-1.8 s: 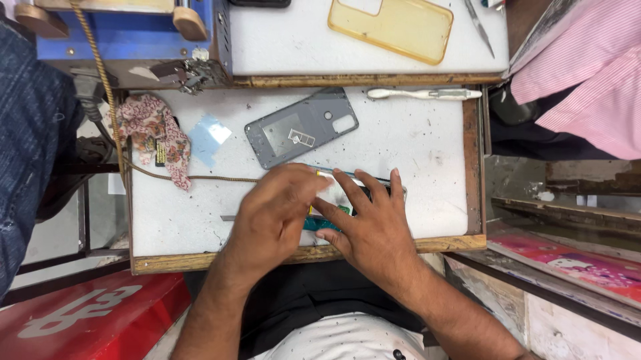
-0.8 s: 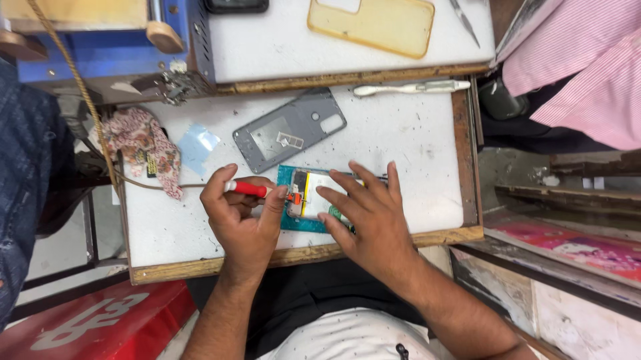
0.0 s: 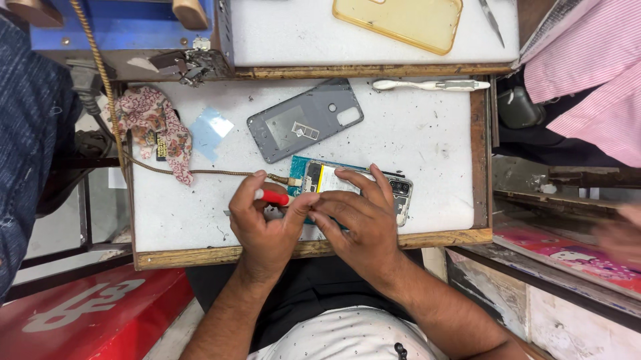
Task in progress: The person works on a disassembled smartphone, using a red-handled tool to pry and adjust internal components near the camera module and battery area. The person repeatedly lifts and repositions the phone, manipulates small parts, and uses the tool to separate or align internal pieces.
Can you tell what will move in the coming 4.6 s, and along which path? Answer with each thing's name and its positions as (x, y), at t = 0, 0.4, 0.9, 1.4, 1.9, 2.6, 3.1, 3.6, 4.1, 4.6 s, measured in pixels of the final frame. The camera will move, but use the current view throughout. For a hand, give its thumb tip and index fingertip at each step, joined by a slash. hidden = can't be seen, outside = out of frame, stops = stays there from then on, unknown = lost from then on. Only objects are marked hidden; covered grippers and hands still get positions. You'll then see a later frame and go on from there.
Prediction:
red-handled screwdriver: (278, 198) (261, 192) (311, 212) (319, 213) (310, 208) (291, 163) (250, 162) (252, 167) (295, 210) (314, 220)
left hand: (314, 195)/(262, 176) (283, 189)/(238, 176) (329, 220)/(298, 204) (341, 222)/(315, 213) (334, 213)/(301, 203) (305, 163)/(281, 152) (266, 160)/(221, 140) (270, 166)/(226, 143) (315, 213)/(272, 190) (335, 222)/(300, 214)
right hand: (313, 215)/(317, 207) (348, 201)/(351, 200) (342, 209)/(345, 203) (339, 211)/(343, 204) (332, 215)/(337, 188) (326, 221)/(329, 188) (311, 176)/(314, 161) (343, 167)/(349, 165) (335, 208)/(346, 205) (334, 208)/(345, 204)

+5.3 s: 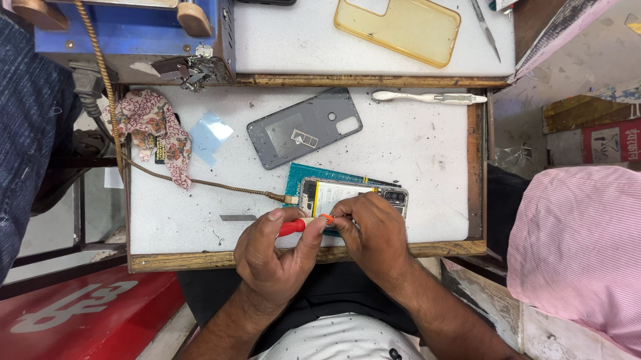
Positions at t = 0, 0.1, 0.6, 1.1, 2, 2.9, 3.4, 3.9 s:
red-handled screwdriver: (297, 226) (300, 225) (283, 201) (286, 183) hidden hidden hidden (289, 196)
left hand: (324, 222)/(278, 214) (326, 224)/(284, 215) (300, 203)/(264, 189) (301, 184)/(275, 172) (319, 180)/(325, 149) (312, 181)/(317, 152) (316, 186)/(325, 159) (300, 196)/(266, 167)
right hand: (327, 220)/(339, 214) (328, 220)/(340, 213) (325, 221)/(338, 192) (313, 238)/(316, 205) (341, 193)/(337, 174) (329, 167)/(328, 155) (316, 132)/(323, 121) (379, 186)/(368, 198)

